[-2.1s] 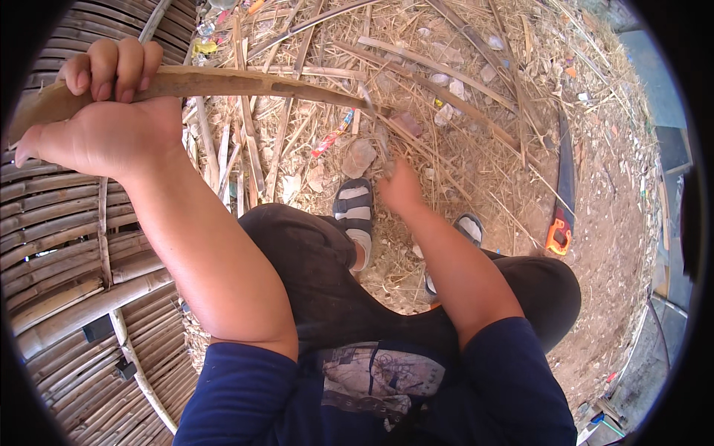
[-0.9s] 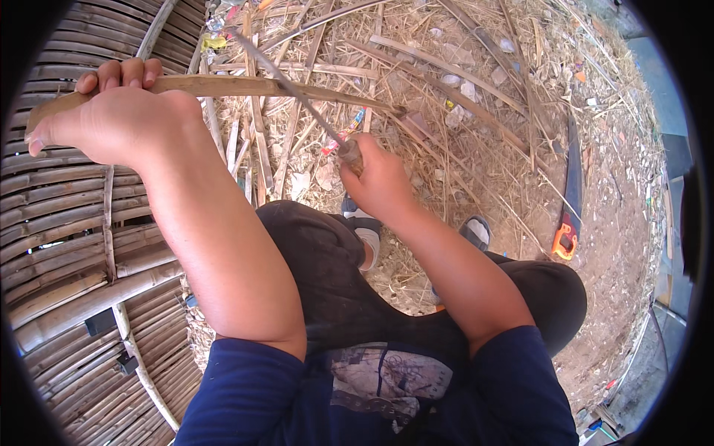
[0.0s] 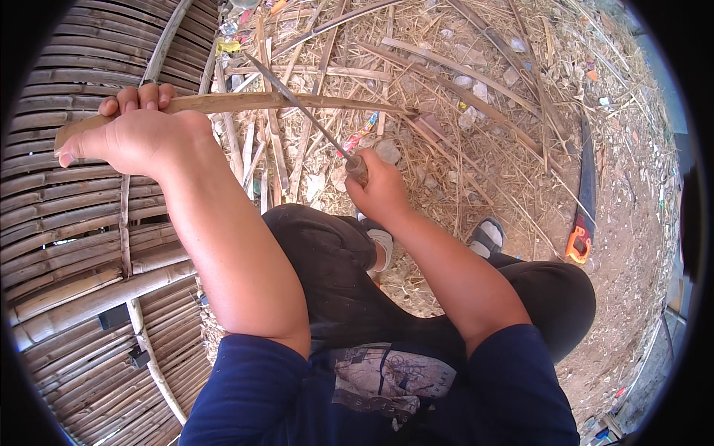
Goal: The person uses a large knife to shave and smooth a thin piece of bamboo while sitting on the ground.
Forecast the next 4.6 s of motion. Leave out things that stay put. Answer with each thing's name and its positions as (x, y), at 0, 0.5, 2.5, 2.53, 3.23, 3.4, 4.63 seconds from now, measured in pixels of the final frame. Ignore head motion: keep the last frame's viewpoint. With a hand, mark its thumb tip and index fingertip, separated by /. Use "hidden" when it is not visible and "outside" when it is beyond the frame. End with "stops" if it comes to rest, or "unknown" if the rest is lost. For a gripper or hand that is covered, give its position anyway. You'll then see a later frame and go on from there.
long bamboo strip: (273, 100) (275, 99) (292, 107) stops
large knife (machete): (310, 116) (336, 112) (362, 124) (368, 121) (366, 125) (335, 125) (300, 136)
left hand: (63, 172)/(117, 108) (65, 162)/(118, 106) (70, 165)/(118, 107) (71, 167)/(119, 108) (75, 166)/(121, 115) (73, 164)/(120, 110) (78, 167)/(120, 116)
right hand: (346, 177)/(355, 158) (355, 168)/(366, 157) (367, 171)/(378, 161) (371, 171)/(383, 162) (380, 176)/(387, 169) (361, 177)/(368, 166) (356, 178)/(363, 162)

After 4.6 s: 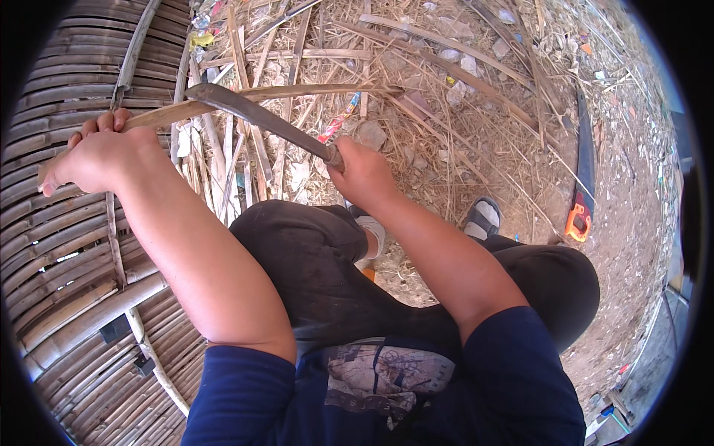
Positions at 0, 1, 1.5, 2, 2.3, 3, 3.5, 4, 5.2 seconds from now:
long bamboo strip: (257, 95) (253, 97) (246, 108) (249, 107) (249, 104) (200, 75) (462, 92) (581, 116) (481, 11)
large knife (machete): (277, 125) (341, 117) (368, 117) (390, 119) (389, 121) outside hidden hidden (431, 26)
left hand: (49, 197)/(81, 137) (54, 191)/(84, 141) (70, 197)/(99, 152) (71, 196)/(98, 150) (68, 193)/(96, 148) (57, 314)/(45, 269) (87, 245)/(103, 232) (385, 149)/(338, 64) (334, 93)/(312, 92)
right hand: (339, 165)/(346, 147) (354, 167)/(361, 157) (386, 165)/(396, 155) (390, 165)/(402, 156) (389, 167)/(401, 161) (426, 48)/(436, 55) (616, 94)/(603, 90) (661, 127)/(646, 112) (534, 105)/(550, 91)

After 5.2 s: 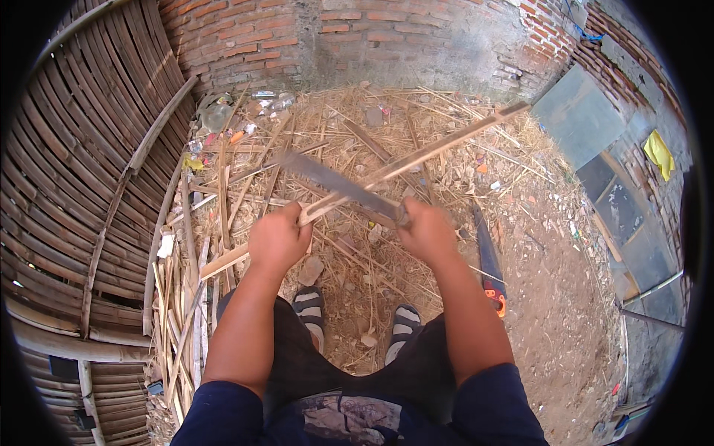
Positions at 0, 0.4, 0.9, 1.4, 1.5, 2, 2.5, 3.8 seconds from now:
long bamboo strip: (371, 180) (372, 177) (375, 188) (375, 190) (361, 182) (375, 164) (353, 195) (325, 227)
large knife (machete): (350, 190) (342, 195) (331, 220) (334, 215) (419, 148) (411, 149) (399, 163) (418, 160)
left hand: (303, 223)/(293, 221) (312, 219)/(301, 219) (322, 224)/(315, 225) (329, 226)/(318, 230) (318, 228)/(307, 233) (305, 210)/(293, 210) (239, 278)/(233, 278) (227, 319)/(221, 320)
right hand: (403, 221)/(412, 210) (398, 229)/(402, 213) (403, 228)/(405, 215) (396, 223)/(401, 212) (424, 204)/(430, 196) (434, 205)/(440, 194) (435, 218)/(442, 209) (431, 217)/(436, 207)

